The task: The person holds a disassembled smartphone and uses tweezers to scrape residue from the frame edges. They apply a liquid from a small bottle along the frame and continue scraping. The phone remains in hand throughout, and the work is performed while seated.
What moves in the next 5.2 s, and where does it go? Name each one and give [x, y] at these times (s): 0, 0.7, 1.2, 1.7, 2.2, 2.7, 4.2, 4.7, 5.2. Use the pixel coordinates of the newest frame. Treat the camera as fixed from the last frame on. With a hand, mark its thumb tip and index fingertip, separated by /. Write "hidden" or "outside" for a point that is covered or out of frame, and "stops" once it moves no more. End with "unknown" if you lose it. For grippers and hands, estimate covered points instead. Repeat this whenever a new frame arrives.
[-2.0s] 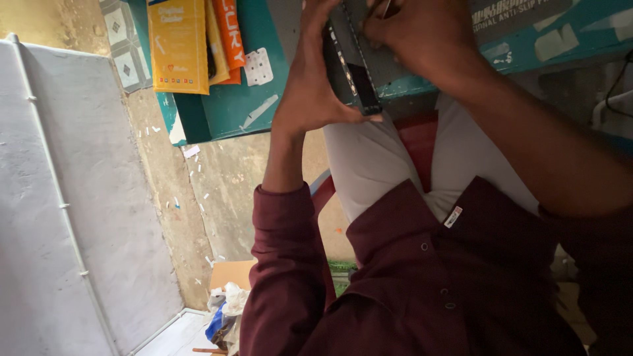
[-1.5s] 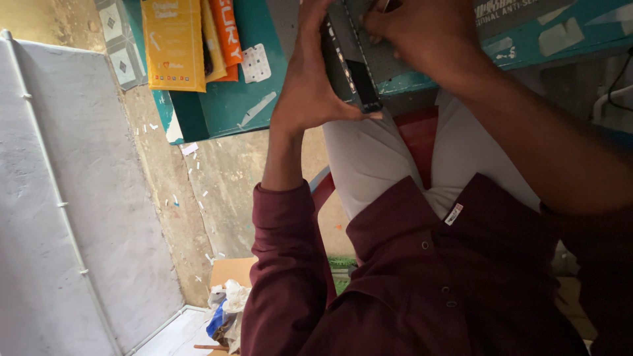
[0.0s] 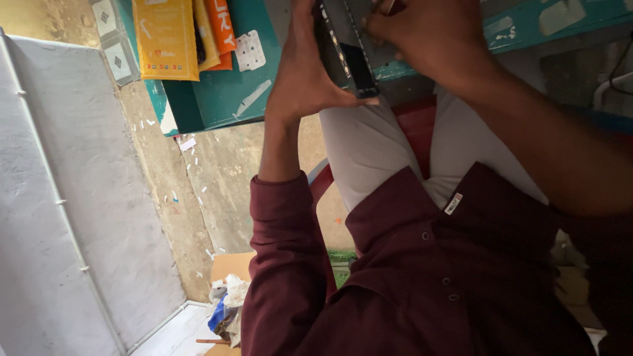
disassembled smartphone frame: [346, 40] [344, 42] [344, 42] [342, 42] [341, 43] [342, 43] [343, 43] [333, 7] [331, 17]
metal tweezers: [390, 7] [396, 17] [397, 20] [398, 21] [397, 23] [397, 25] [408, 37] outside [397, 5]
left hand: [376, 101]/outside [373, 101]/outside [375, 100]/outside [371, 100]/outside [371, 98]/outside [373, 97]/outside [373, 96]/[315, 2] [361, 63]/outside [359, 63]/outside
right hand: [369, 17]/[377, 20] [374, 34]/[383, 26] [376, 34]/[384, 30] [375, 33]/[384, 25] [376, 35]/[383, 27] [374, 34]/[383, 30] [378, 55]/[393, 39] [370, 15]/[378, 19] [375, 24]/[384, 17]

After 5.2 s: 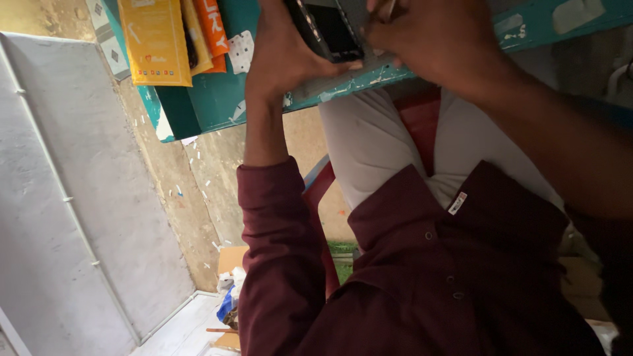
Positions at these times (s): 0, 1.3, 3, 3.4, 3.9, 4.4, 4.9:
disassembled smartphone frame: [322, 18] [318, 22] [299, 16] [284, 71] [289, 82] [286, 71] [270, 72]
metal tweezers: [390, 9] [395, 13] outside stops
small black brush: hidden hidden hidden outside [394, 68] [379, 48] [405, 71]
left hand: [354, 66]/outside [356, 70]/outside [353, 75]/outside [339, 130]/[252, 69] [337, 138]/[254, 90] [347, 130]/[252, 73] [334, 113]/[226, 67]
right hand: [368, 28]/[377, 20] [370, 27]/[381, 13] outside outside [431, 37]/[392, 54] [413, 11]/[387, 32] [429, 56]/[409, 69]

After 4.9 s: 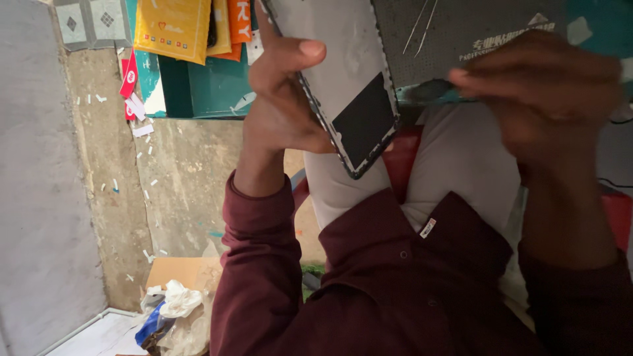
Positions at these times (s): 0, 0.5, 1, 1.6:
disassembled smartphone frame: [334, 64] [318, 64] [296, 87] [313, 98]
small black brush: [445, 90] [450, 102] [469, 152] [443, 163]
left hand: [368, 117]/[315, 45] [368, 127]/[274, 47] [249, 100]/[272, 57] [321, 145]/[285, 98]
right hand: [465, 82]/[452, 88] [457, 105]/[464, 94] [455, 164]/[466, 139] [444, 192]/[446, 166]

